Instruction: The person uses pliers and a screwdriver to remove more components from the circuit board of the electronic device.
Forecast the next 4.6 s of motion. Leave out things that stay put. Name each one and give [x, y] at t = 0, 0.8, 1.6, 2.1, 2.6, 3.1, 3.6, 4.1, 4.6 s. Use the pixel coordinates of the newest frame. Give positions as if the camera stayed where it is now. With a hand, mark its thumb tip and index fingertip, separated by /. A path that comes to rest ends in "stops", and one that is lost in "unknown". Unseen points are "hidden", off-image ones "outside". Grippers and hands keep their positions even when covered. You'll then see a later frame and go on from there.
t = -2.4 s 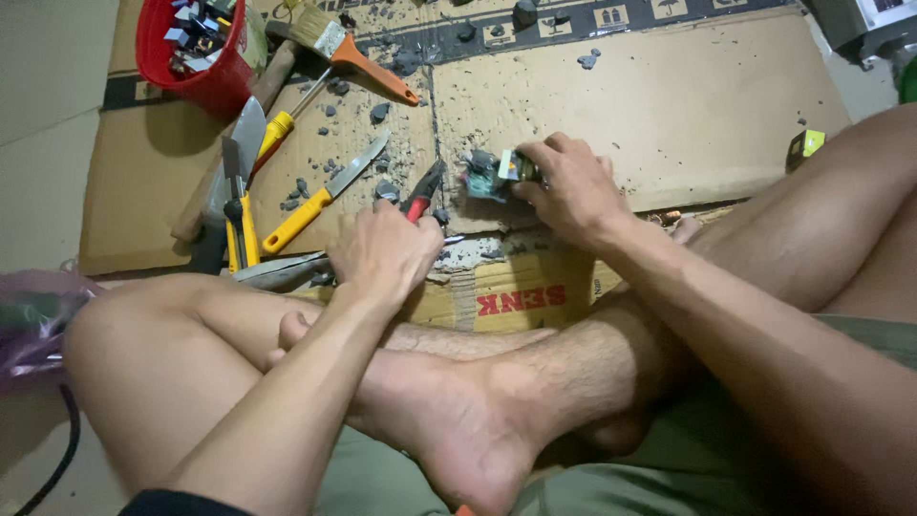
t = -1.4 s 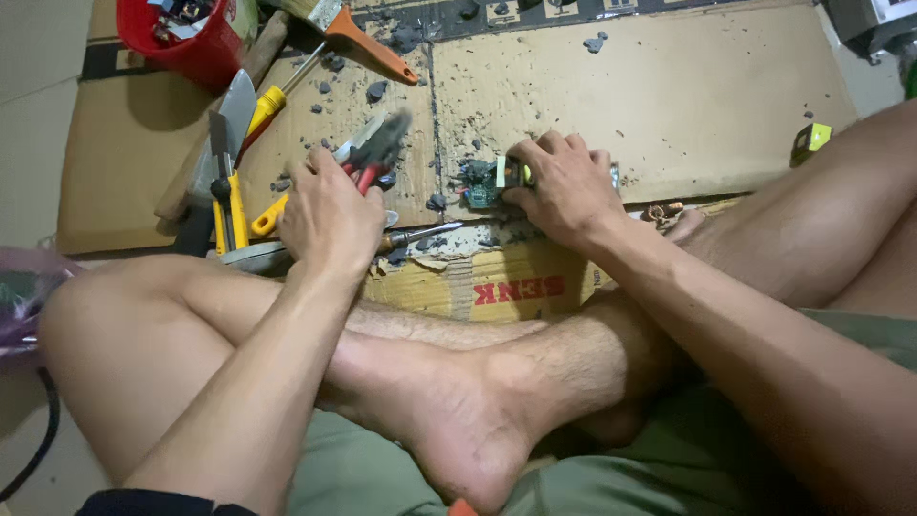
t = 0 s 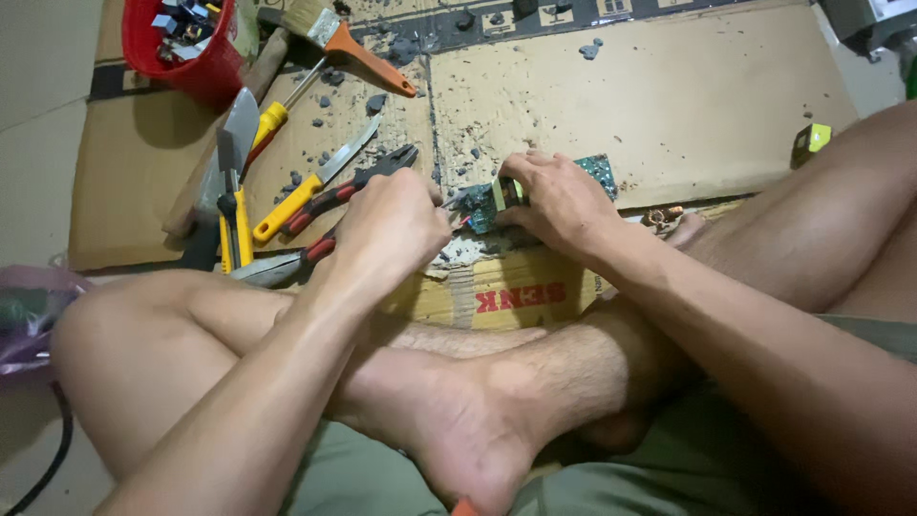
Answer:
left hand: [441, 224]/[448, 231] [444, 204]/[435, 206] [441, 241]/[441, 248] [447, 250]/[447, 257] [457, 235]/[455, 239] [437, 236]/[457, 230] [441, 237]/[456, 227] [443, 237]/[455, 236] [443, 232]/[451, 242]

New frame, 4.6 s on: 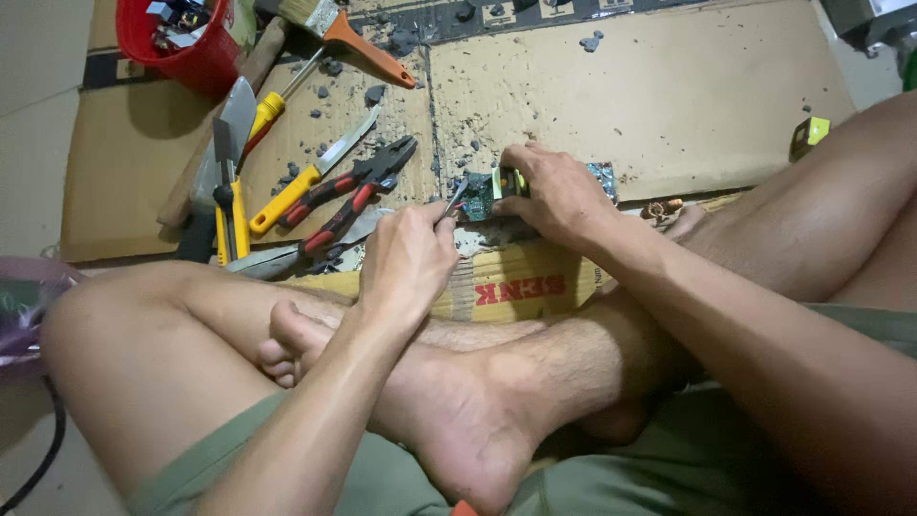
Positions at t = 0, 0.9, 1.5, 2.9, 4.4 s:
amber-handled screwdriver: [447, 209] [442, 207] [446, 227] [459, 235] [463, 235]
green circuit board with transformer: [513, 189] [525, 188] [508, 162] stops
left hand: [443, 223]/[451, 233] [442, 220]/[451, 230] [444, 241]/[462, 246] [455, 247]/[475, 252] [456, 252]/[470, 261]
right hand: [499, 208]/[501, 173] [517, 212]/[498, 172] [493, 190]/[505, 156] [507, 189]/[498, 146] [503, 189]/[500, 151]

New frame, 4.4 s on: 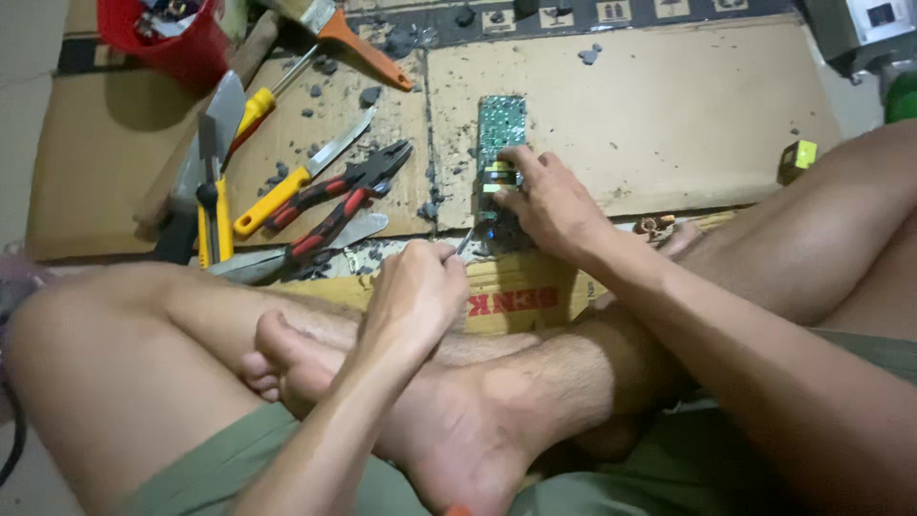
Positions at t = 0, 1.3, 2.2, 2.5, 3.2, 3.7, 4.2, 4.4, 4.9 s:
amber-handled screwdriver: [460, 247] [443, 241] [422, 231] [450, 211] [450, 210] [450, 210] [439, 200] [436, 220] [438, 209]
green circuit board with transformer: [502, 169] [499, 163] [486, 204] stops
left hand: [453, 264]/[466, 273] [438, 256]/[438, 248] [417, 247]/[424, 240] [442, 216]/[454, 211] [439, 241]/[453, 239] [453, 239]/[464, 218] [436, 209]/[444, 200] [427, 241]/[442, 227] [433, 226]/[443, 214]
right hand: [500, 200]/[498, 161] [503, 185]/[505, 150] [481, 227]/[491, 185] [486, 228]/[497, 187] [481, 227]/[499, 188] [478, 223]/[498, 186] [469, 223]/[498, 187] [470, 218]/[494, 188] [473, 216]/[494, 185]

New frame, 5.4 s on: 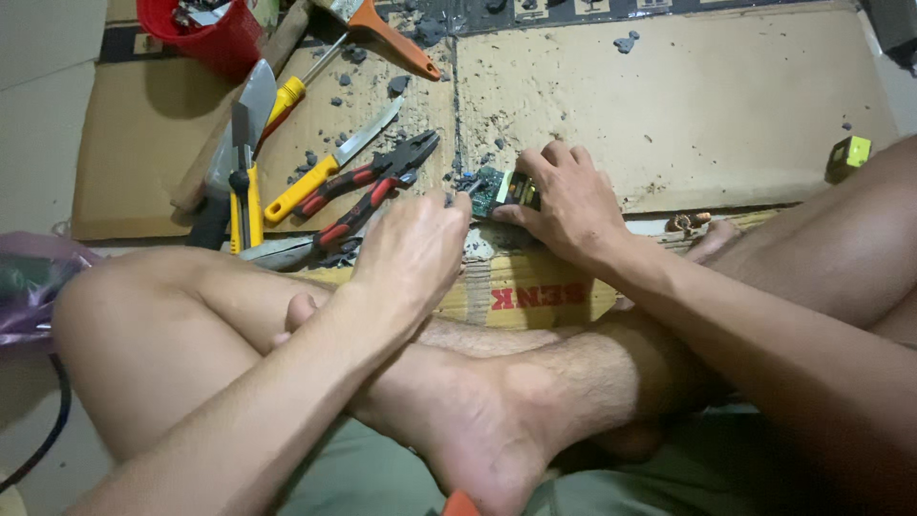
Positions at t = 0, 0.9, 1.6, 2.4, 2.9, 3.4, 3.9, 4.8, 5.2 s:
amber-handled screwdriver: [464, 192] [473, 188] [480, 197] [487, 207] [497, 197] [507, 187] [503, 192] hidden hidden
left hand: [446, 225]/[456, 215] [445, 199]/[444, 213] [461, 186]/[458, 198] [466, 226]/[475, 237] [466, 214]/[480, 224] [471, 214]/[478, 234] [470, 209]/[477, 228] [464, 194]/[470, 203] [469, 218]/[469, 200]

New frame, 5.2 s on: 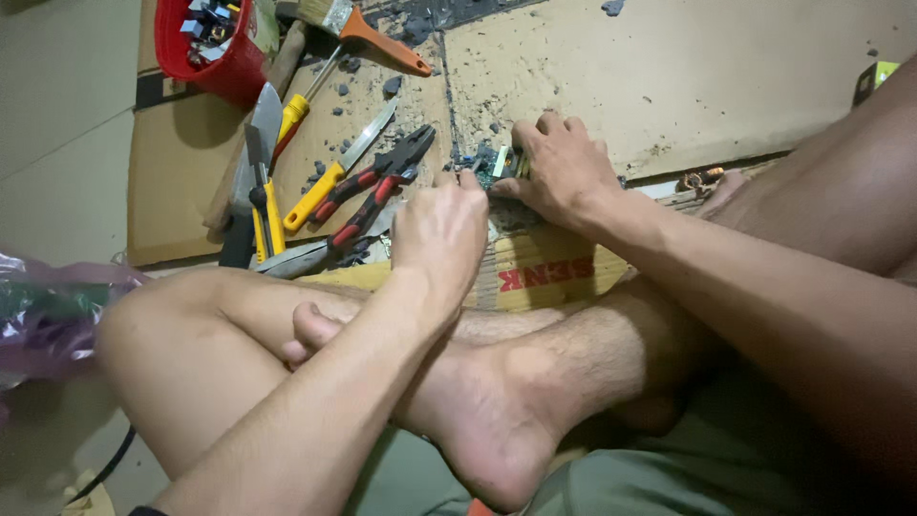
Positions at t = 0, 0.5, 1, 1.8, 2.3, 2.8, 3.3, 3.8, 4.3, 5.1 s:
red and black pliers: [377, 176] [377, 176] [377, 176] [391, 162] [436, 164] [483, 167] [457, 164] [476, 175] [461, 186] [429, 183]
amber-handled screwdriver: hidden [488, 161] [489, 179] [453, 200] stops
green circuit board with transformer: [509, 166] [531, 135] [532, 135] [525, 146] [524, 147] [528, 148] [521, 150] [527, 146] [523, 141] [506, 153]
left hand: [461, 201]/[460, 184] [476, 178]/[477, 168] [478, 208]/[484, 191] [388, 219]/[373, 206] [416, 202]/[410, 159] [481, 226]/[464, 141] [443, 192]/[420, 129] [468, 202]/[443, 188] [477, 239]/[456, 234] [418, 200]/[386, 213]
right hand: [498, 181]/[521, 151] [504, 161]/[555, 118] [525, 144]/[561, 131] [514, 163]/[545, 137] [516, 165]/[546, 135] [513, 173]/[544, 141] [512, 172]/[541, 140] [512, 161]/[542, 139] [511, 156]/[547, 138] [502, 175]/[523, 134]

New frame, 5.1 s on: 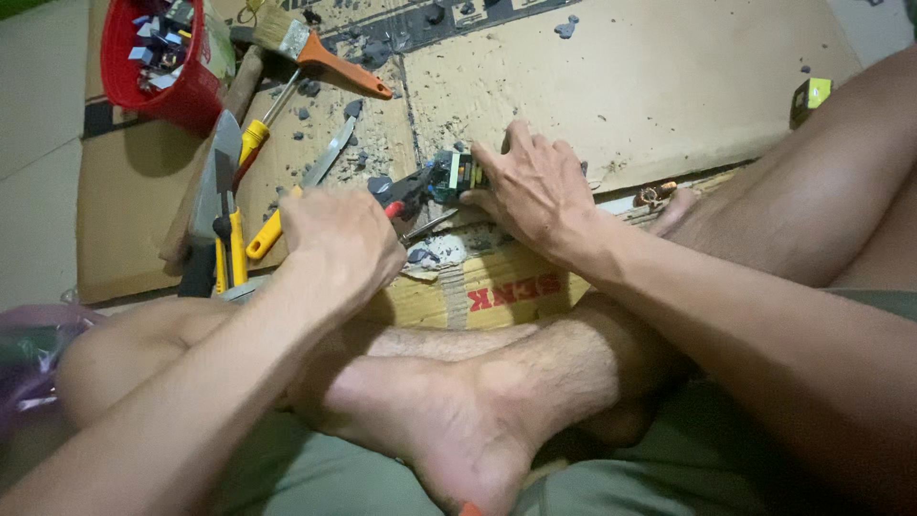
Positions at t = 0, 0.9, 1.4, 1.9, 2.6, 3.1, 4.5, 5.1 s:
red and black pliers: [393, 205] [406, 229] [431, 229] [423, 228] [416, 228] [426, 220] [340, 213] [346, 182]
amber-handled screwdriver: [421, 229] [421, 229] [421, 229] [421, 229] [421, 229] [421, 229] [421, 229] [394, 216]
green circuit board with transformer: [467, 173] [459, 190] [464, 183] [461, 186] [457, 185] [475, 184] [492, 174] [477, 194]
left hand: [381, 224]/[349, 238] [418, 273]/[392, 272] [455, 271]/[432, 271] [438, 258]/[399, 245] [434, 255]/[404, 274] [435, 257]/[405, 241] [382, 268]/[373, 252] [390, 228]/[404, 244]
right hand: [464, 195]/[483, 154] [465, 180]/[467, 172] [464, 198]/[477, 167] [463, 207]/[475, 168] [471, 206]/[477, 174] [479, 199]/[486, 167] [493, 196]/[501, 157] [467, 208]/[470, 178]

